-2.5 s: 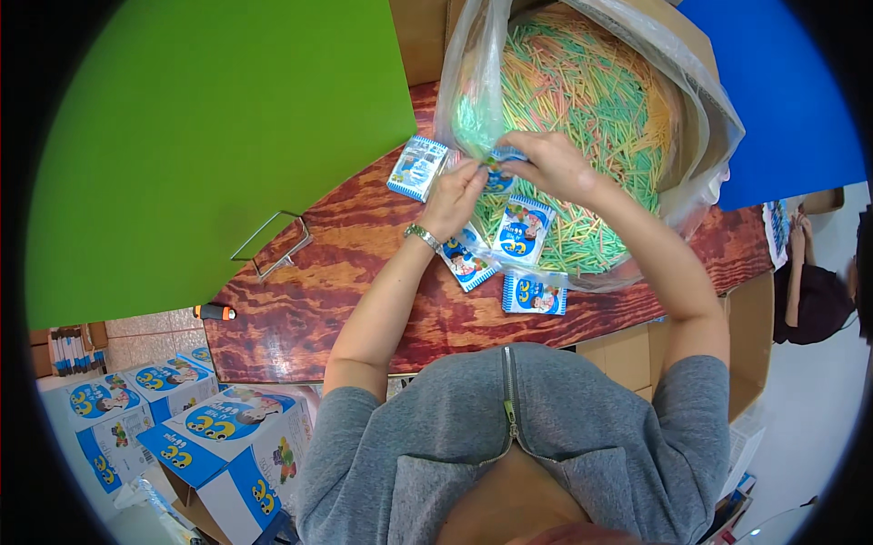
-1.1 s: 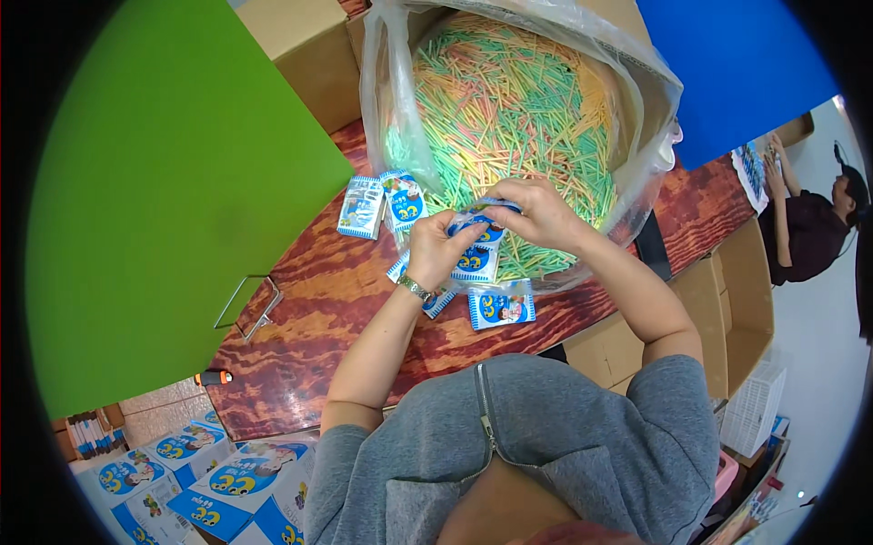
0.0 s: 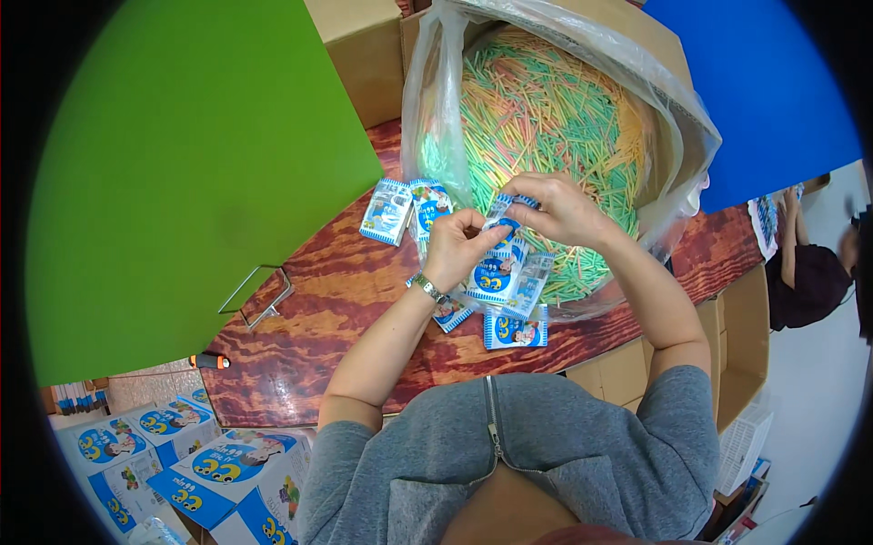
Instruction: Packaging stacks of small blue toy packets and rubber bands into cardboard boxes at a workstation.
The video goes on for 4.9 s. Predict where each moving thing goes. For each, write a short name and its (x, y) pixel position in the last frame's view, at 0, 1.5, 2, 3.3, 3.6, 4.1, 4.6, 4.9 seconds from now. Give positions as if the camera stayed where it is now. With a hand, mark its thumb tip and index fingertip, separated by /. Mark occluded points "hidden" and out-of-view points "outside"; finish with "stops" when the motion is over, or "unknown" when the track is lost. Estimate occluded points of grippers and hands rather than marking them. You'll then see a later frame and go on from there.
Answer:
small blue and white packet: (507, 218) (501, 237) (478, 193) (511, 183) (488, 188) (475, 192) (484, 189) (445, 189)
bunch of thin pastel sticks: hidden hidden (525, 58) (535, 152) (543, 150) (509, 178) hidden hidden
left hand: (504, 231)/(492, 239) (491, 242)/(480, 246) (474, 202)/(476, 202) (502, 187)/(516, 180) (485, 206)/(476, 207) (471, 204)/(460, 201) (478, 206)/(472, 188) (429, 200)/(440, 200)
right hand: (509, 212)/(507, 195) (512, 7)/outside (529, 70)/(525, 53) (522, 154)/(508, 152) (536, 165)/(546, 168) (520, 197)/(535, 183) (503, 213)/(496, 161) (492, 204)/(495, 167)

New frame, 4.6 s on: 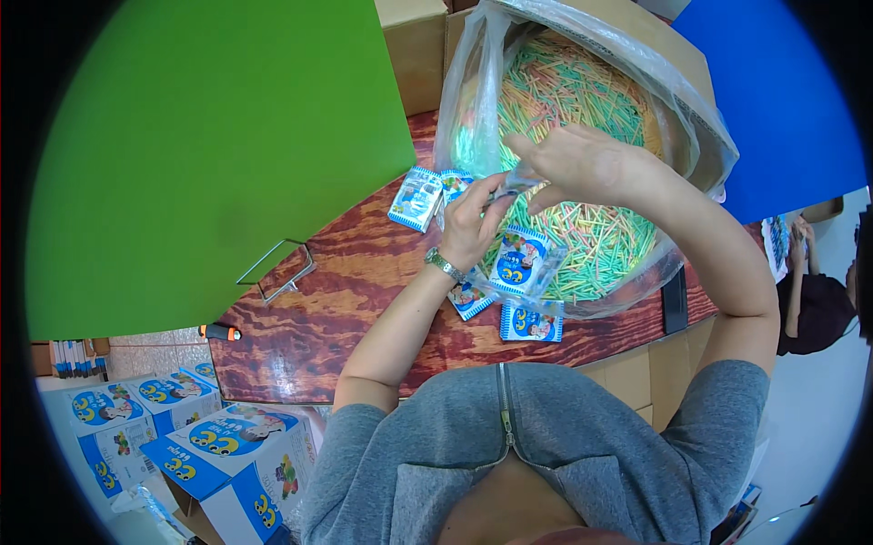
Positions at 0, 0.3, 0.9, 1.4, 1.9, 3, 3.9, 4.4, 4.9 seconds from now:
small blue and white packet: (514, 184) (474, 181) (471, 202) stops
small blue and white packet: (547, 272) (547, 272) (547, 272) (548, 283) (535, 213) (515, 203) (551, 157) (549, 186) (520, 188)
bunch of thin pastel sticks: hidden hidden hidden hidden hidden hidden (581, 215) (586, 158) (572, 174)
left hand: (508, 199)/(503, 181) (460, 190)/(470, 191) (474, 204)/(465, 189) (537, 265)/(534, 262) (530, 228)/(526, 229) (512, 224)/(492, 227) (558, 168)/(562, 165) (551, 197)/(558, 180) (514, 204)/(497, 198)
right hand: (533, 207)/(530, 157) (522, 198)/(527, 163) (540, 232)/(541, 222) (573, 268)/(558, 256) (537, 212)/(545, 201) (587, 113)/(600, 111) (564, 188)/(551, 191) (577, 157)/(563, 153) (576, 194)/(582, 181)

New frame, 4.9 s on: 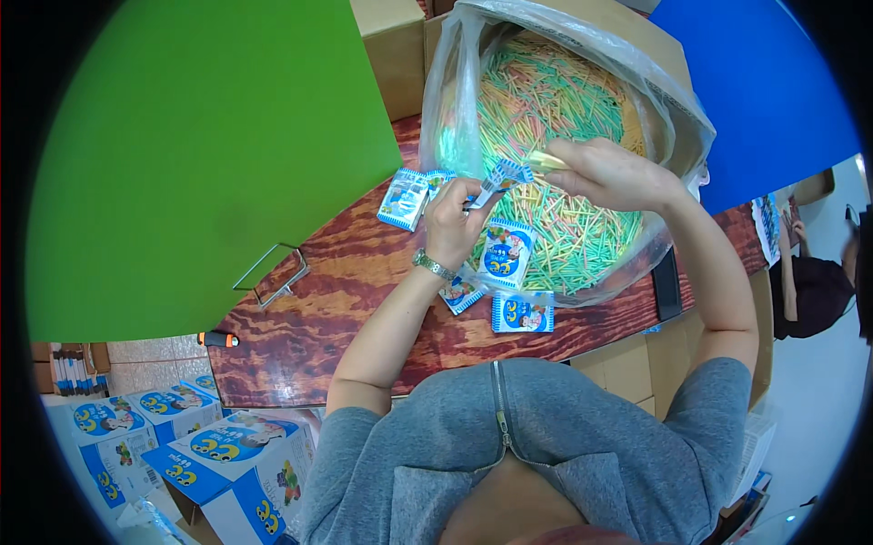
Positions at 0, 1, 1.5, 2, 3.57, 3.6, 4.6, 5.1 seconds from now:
small blue and white packet: (501, 181) (466, 189) (453, 198) (441, 185) stops
small blue and white packet: (503, 253) (503, 253) (503, 251) (508, 231) (497, 212) (498, 212) (494, 213) (451, 156)
left hand: (496, 197)/(479, 192) (451, 199)/(449, 190) (468, 234)/(469, 223) (502, 233)/(499, 222) (493, 227)/(476, 231) (495, 226)/(478, 230) (489, 231)/(477, 235) (465, 177)/(467, 166)
right hand: (552, 181)/(558, 169) (481, 193)/(481, 173) (517, 235)/(524, 217) (527, 213)/(525, 200) (590, 97)/(586, 85) (573, 80)/(570, 69) (497, 6)/outside (523, 102)/(531, 116)

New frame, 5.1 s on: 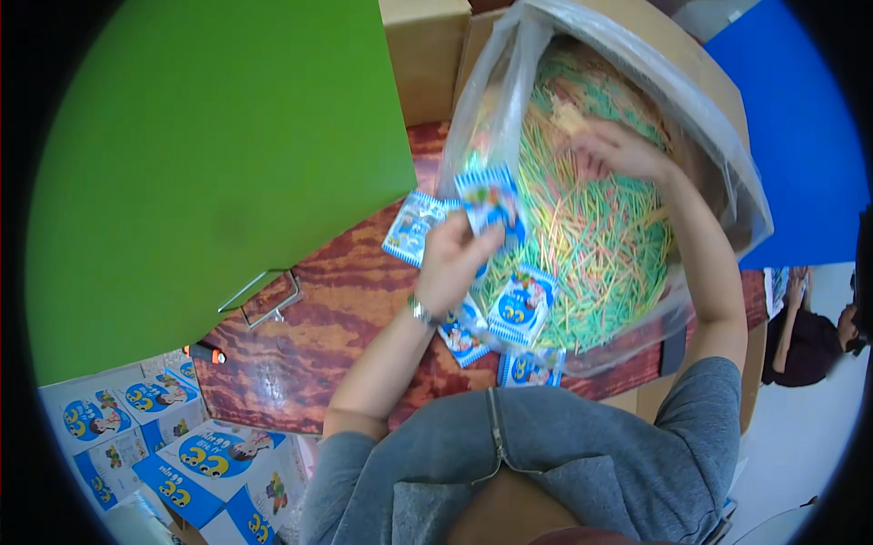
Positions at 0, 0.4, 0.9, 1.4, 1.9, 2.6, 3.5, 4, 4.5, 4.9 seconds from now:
small blue and white packet: (492, 208) (532, 211) (511, 234) (498, 234) (510, 254) (471, 252) (477, 234) stops
small blue and white packet: (521, 304) (521, 304) (521, 304) (521, 304) (521, 304) (524, 299) (544, 255) (529, 246) (529, 275) (531, 276)
bunch of thin pastel sticks: (569, 120) (550, 257) (564, 211) (541, 222) hidden hidden hidden hidden hidden hidden
left hand: (501, 230)/(505, 212) (527, 217)/(537, 204) (501, 247)/(483, 247) (486, 247)/(480, 242) (490, 250)/(490, 237) (460, 251)/(457, 246) (526, 271)/(516, 267) (516, 270)/(497, 269) (516, 291)/(497, 284) (517, 292)/(501, 286)
right hand: (578, 135)/(581, 151) (538, 242)/(528, 253) (564, 237)/(573, 233) (553, 241)/(573, 229) (549, 257)/(566, 227) (542, 277)/(552, 256) (550, 258)/(554, 240) (610, 48)/(613, 33) (569, 8)/outside (614, 24)/(606, 5)

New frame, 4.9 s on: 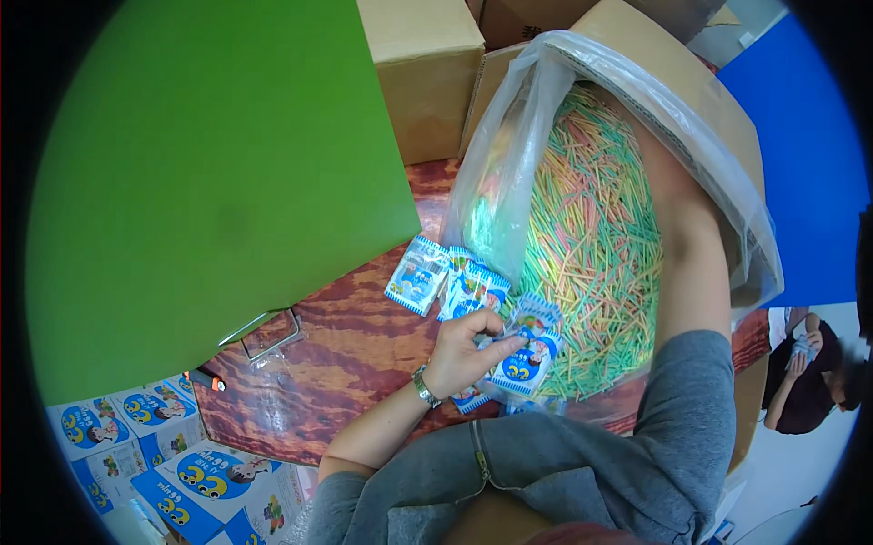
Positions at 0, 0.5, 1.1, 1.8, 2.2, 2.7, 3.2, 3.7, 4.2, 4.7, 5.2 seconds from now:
small blue and white packet: (533, 328) (529, 271) (514, 302) (522, 305) (521, 330) (515, 325) (479, 304) (485, 282) stops
small blue and white packet: (521, 368) (521, 368) (521, 368) (521, 368) (521, 368) (521, 368) (521, 368) (533, 341) (552, 328) (554, 316) (554, 316)
small blue and white packet: hidden hidden hidden hidden hidden hidden hidden hidden hidden (525, 294) (506, 310)
bunch of thin pastel sticks: hidden (564, 277) (587, 286) (589, 283) (564, 311) hidden hidden hidden hidden hidden hidden
left hand: (519, 343)/(503, 337) (534, 277)/(536, 258) (501, 308)/(483, 308) (504, 307)/(485, 307) (495, 317)/(493, 312) (498, 314)/(500, 301) (478, 331)/(482, 312) (513, 336)/(510, 314) (527, 325)/(515, 296) (527, 308)/(502, 308) (505, 327)/(502, 317)
right hand: (630, 59)/(621, 37) (556, 280)/(552, 292) (581, 315)/(587, 320) (598, 301)/(602, 289) (567, 333)/(585, 307) (539, 330)/(528, 291) (509, 305)/(514, 282) (556, 320)/(557, 310) (576, 301)/(570, 288) (542, 302)/(540, 282) (580, 81)/(573, 72)

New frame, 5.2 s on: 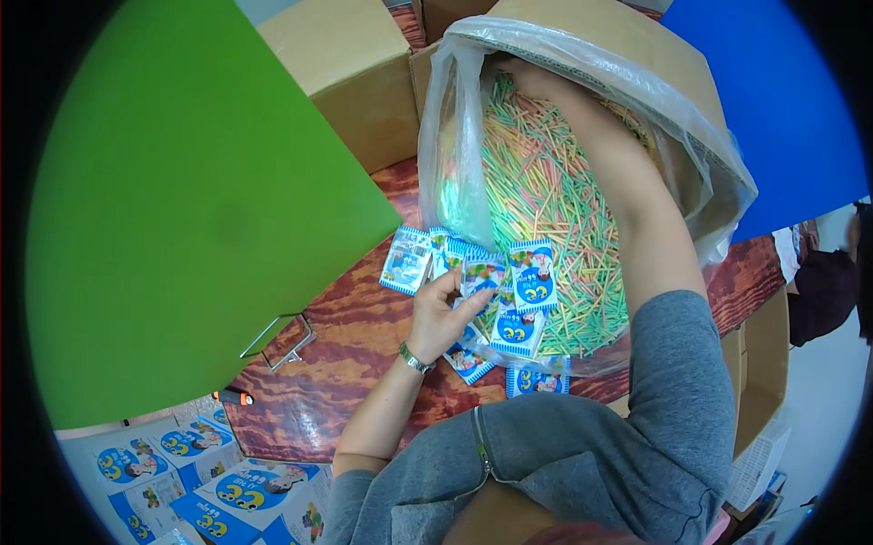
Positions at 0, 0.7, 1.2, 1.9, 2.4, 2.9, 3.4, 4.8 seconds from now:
small blue and white packet: (483, 279) (473, 290) (469, 291) (475, 292) (496, 226) (473, 270) (458, 268) (475, 288)
bunch of thin pastel sticks: hidden hidden hidden hidden (536, 251) (522, 230) (484, 252) (503, 267)
left hand: (484, 295)/(481, 287) (479, 307)/(478, 293) (475, 306)/(474, 293) (481, 303)/(476, 294) (500, 233)/(506, 222) (476, 281)/(457, 281) (473, 281)/(449, 284) (447, 300)/(450, 293)
right hand: (511, 60)/(504, 54) (497, 67)/(496, 58) (500, 51)/(496, 36) (513, 46)/(512, 34) (517, 230)/(511, 241) (519, 260)/(523, 238) (498, 267)/(516, 241) (508, 285)/(522, 265)

